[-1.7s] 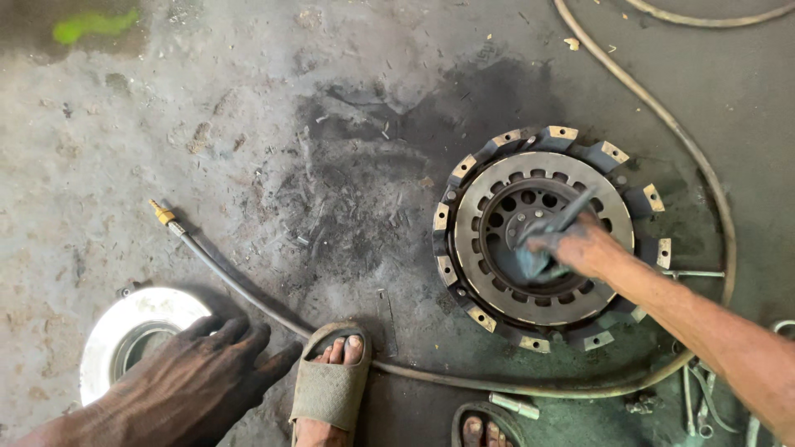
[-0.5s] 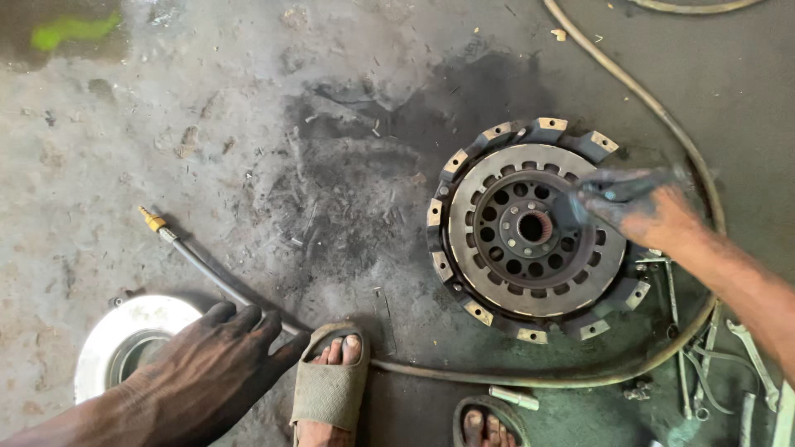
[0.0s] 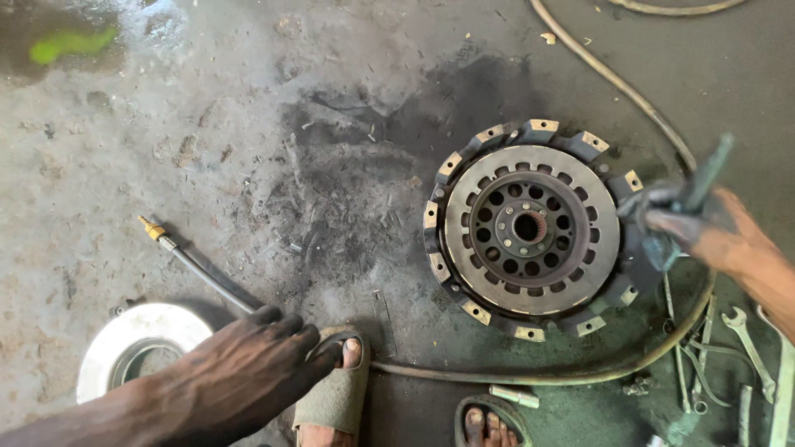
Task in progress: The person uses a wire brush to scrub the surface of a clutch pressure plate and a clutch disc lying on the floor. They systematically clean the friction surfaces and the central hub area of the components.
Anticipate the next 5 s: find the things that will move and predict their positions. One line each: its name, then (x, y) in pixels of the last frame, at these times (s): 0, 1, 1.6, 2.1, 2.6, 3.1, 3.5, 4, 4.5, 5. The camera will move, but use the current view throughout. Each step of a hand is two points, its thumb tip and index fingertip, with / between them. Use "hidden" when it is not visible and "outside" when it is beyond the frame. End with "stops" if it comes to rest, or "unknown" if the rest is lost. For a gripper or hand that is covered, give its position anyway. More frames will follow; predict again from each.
teal-handled cleaning brush: (678, 214) (658, 428) (626, 435) stops
left hand: (289, 385)/(325, 349) (467, 368)/(466, 356) (458, 383)/(457, 367) (446, 381)/(449, 367) (451, 377)/(457, 367) (452, 382)/(459, 369) (456, 377)/(463, 362) (455, 380)/(461, 365) (453, 379)/(459, 364) (449, 382)/(455, 366)
right hand: (645, 219)/(636, 215) (637, 422)/(660, 404) (674, 358)/(680, 347) (668, 304)/(668, 275) (674, 293)/(667, 272) (677, 297)/(668, 265) (659, 279)/(675, 264) (652, 272)/(676, 270) (658, 274)/(681, 267) (699, 271)/(705, 273)

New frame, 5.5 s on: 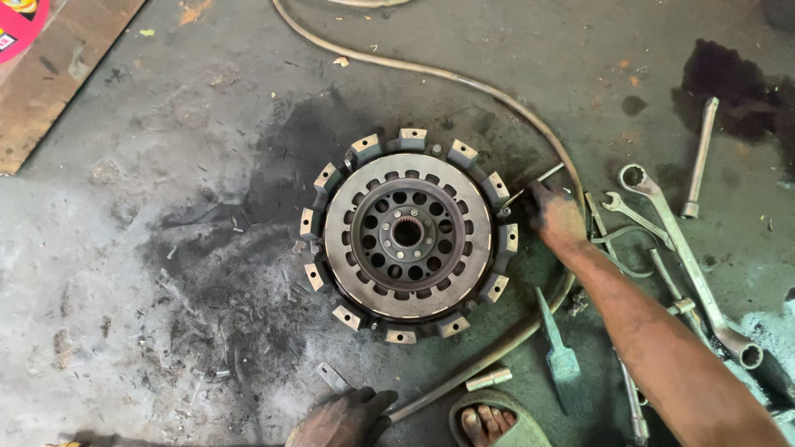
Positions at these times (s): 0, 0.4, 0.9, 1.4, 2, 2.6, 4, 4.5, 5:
left hand: (387, 422)/(393, 397) (387, 419)/(393, 395) (384, 426)/(393, 402) (384, 430)/(390, 409) (388, 433)/(393, 411) (377, 427)/(399, 401) (387, 425)/(403, 395) (350, 406)/(368, 377) (354, 389)/(369, 363)
right hand: (529, 209)/(532, 185) (548, 220)/(549, 207) (396, 341)/(384, 321) (377, 340)/(370, 319) (386, 336)/(373, 316) (391, 351)/(377, 312) (367, 357)/(364, 303) (599, 304)/(605, 290) (673, 354)/(676, 345)

